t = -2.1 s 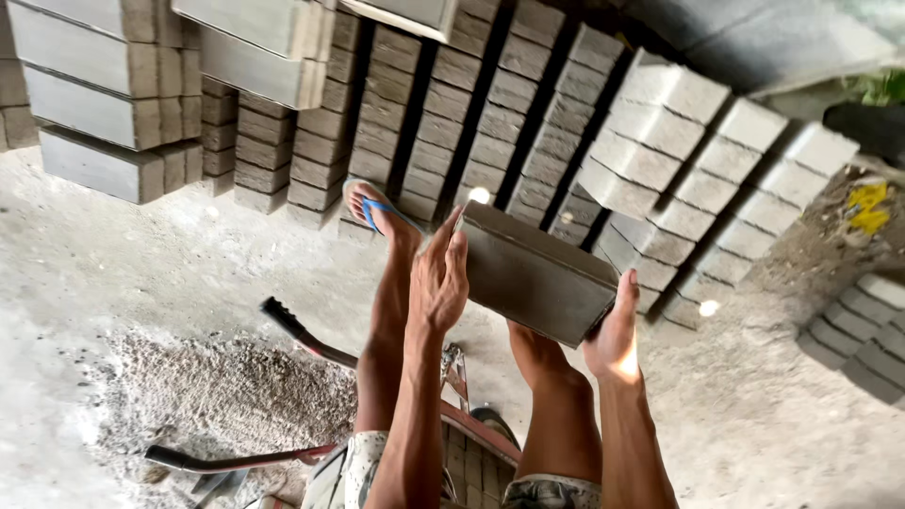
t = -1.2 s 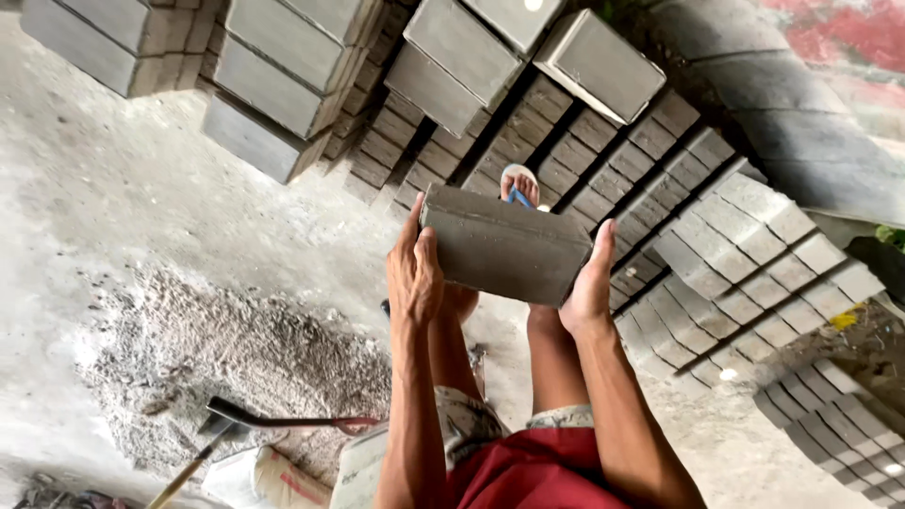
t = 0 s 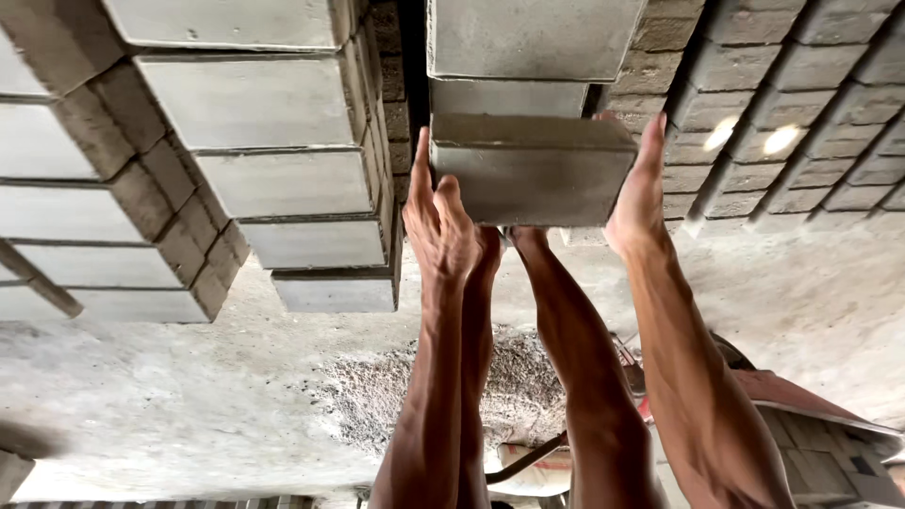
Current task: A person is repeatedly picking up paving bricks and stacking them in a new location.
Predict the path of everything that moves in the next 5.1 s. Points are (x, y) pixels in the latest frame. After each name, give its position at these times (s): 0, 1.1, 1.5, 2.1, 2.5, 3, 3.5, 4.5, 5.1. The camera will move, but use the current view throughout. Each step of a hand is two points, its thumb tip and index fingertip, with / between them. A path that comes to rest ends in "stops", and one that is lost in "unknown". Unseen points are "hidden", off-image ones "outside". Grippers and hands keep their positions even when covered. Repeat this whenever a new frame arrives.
gray rectangular paving brick: (530, 170) (499, 107) stops
left hand: (441, 181)/(422, 126) (558, 437)/(575, 308) unknown
right hand: (659, 120)/(635, 112) outside/(769, 255) unknown

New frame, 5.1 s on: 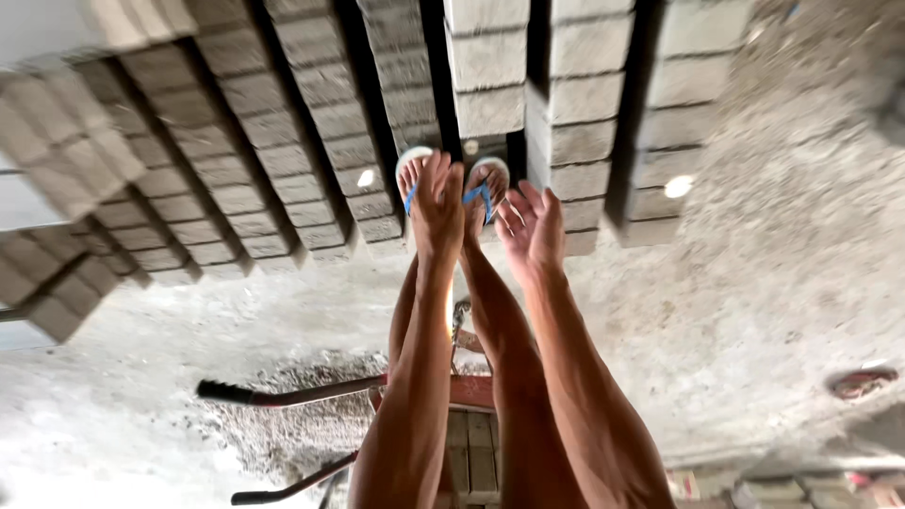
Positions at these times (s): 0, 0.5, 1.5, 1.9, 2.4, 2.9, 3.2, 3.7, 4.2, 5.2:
gray rectangular paving brick: (489, 109) (491, 117) (491, 178) (487, 318) outside outside outside outside outside (108, 225)
left hand: (460, 168)/(445, 156) (465, 119)/(442, 100) (429, 187)/(421, 149) (359, 271)/(392, 213) outside/(7, 470) outside outside outside outside (42, 223)/(59, 205)
right hand: (547, 189)/(523, 185) (493, 148)/(491, 139) (508, 202)/(547, 198) (544, 352)/(554, 283) outside/(264, 462) outside outside outside outside (155, 205)/(205, 198)

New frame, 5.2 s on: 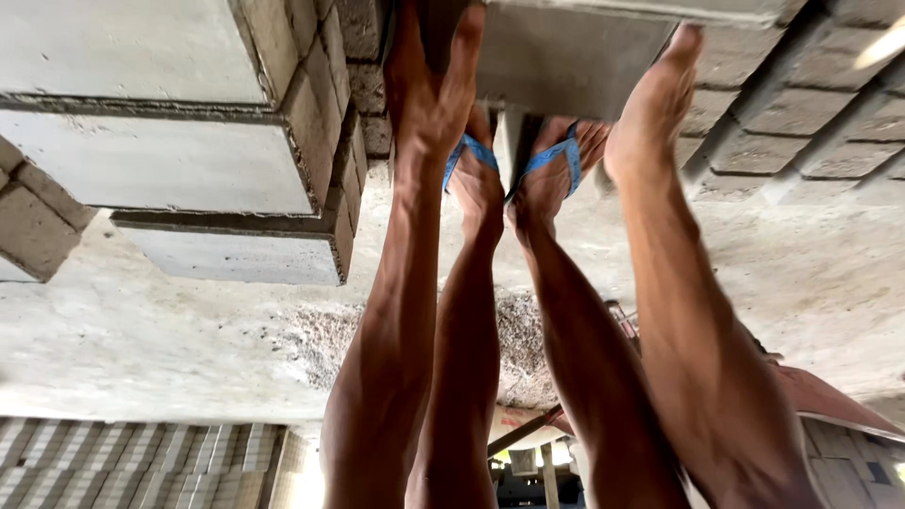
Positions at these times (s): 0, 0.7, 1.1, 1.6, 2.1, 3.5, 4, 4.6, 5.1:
gray rectangular paving brick: (552, 59) (528, 2) stops
left hand: (470, 19)/outside (441, 79)/(376, 24) unknown
right hand: (690, 36)/(685, 42) (727, 101)/(687, 64) unknown

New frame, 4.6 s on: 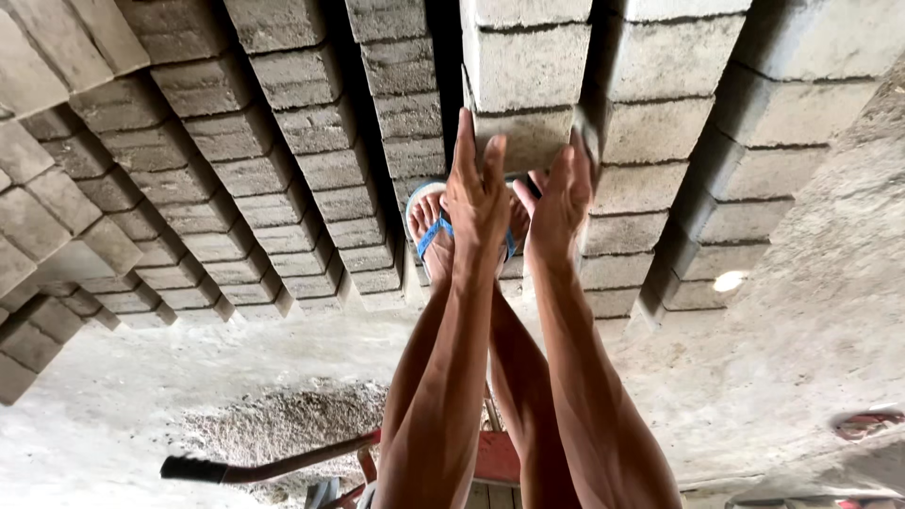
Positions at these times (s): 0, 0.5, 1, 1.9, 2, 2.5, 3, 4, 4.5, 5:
gray rectangular paving brick: (525, 140) (512, 155) (535, 281) hidden outside outside hidden outside (86, 277) (106, 269)
left hand: (497, 143)/(467, 111) (488, 212)/(466, 179) (358, 242)/(376, 186) outside unknown
right hand: (570, 146)/(574, 126) (549, 173)/(566, 192) (582, 346)/(632, 295) unknown

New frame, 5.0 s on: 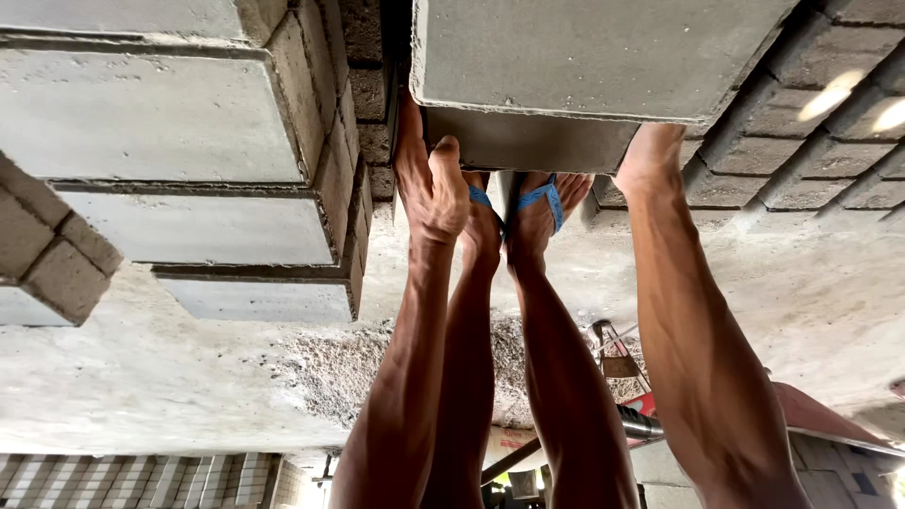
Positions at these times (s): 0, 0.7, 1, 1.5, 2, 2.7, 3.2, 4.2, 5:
gray rectangular paving brick: (527, 141) (507, 89) stops

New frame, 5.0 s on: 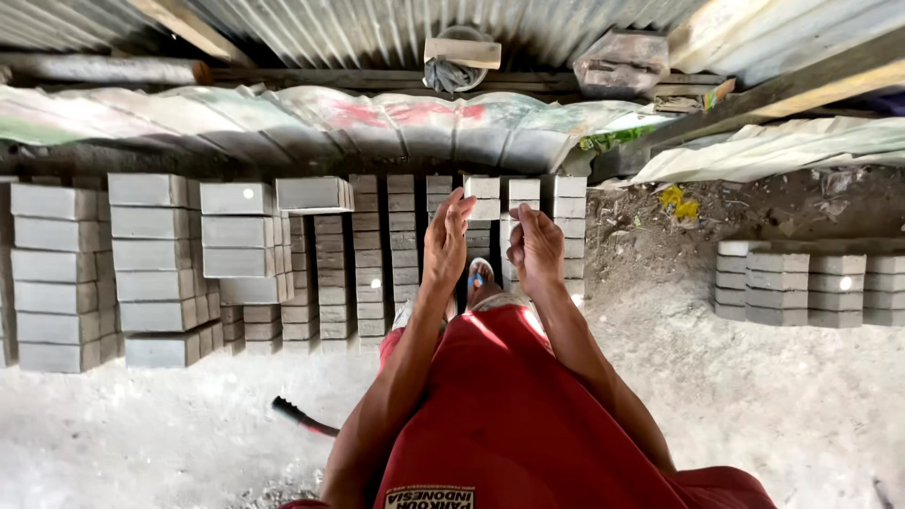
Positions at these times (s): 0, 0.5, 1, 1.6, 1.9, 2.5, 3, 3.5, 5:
gray rectangular paving brick: (484, 209) (484, 209) (484, 209) (485, 210) (485, 215) (483, 218) (487, 232) (457, 233) (47, 286)
left hand: (448, 209)/(461, 190) (473, 228)/(474, 221) (469, 218)/(464, 217) (475, 212)/(464, 206) (474, 216)/(465, 206) (472, 231)/(465, 224) (446, 213)/(450, 211) (402, 209)/(408, 207) outside
right hand: (523, 208)/(510, 213) (533, 218)/(522, 219) (499, 227)/(502, 226) (493, 202)/(492, 209) (492, 208)/(493, 212) (493, 218)/(499, 227) (496, 235)/(519, 244) (504, 215)/(488, 215) (41, 221)/(79, 234)

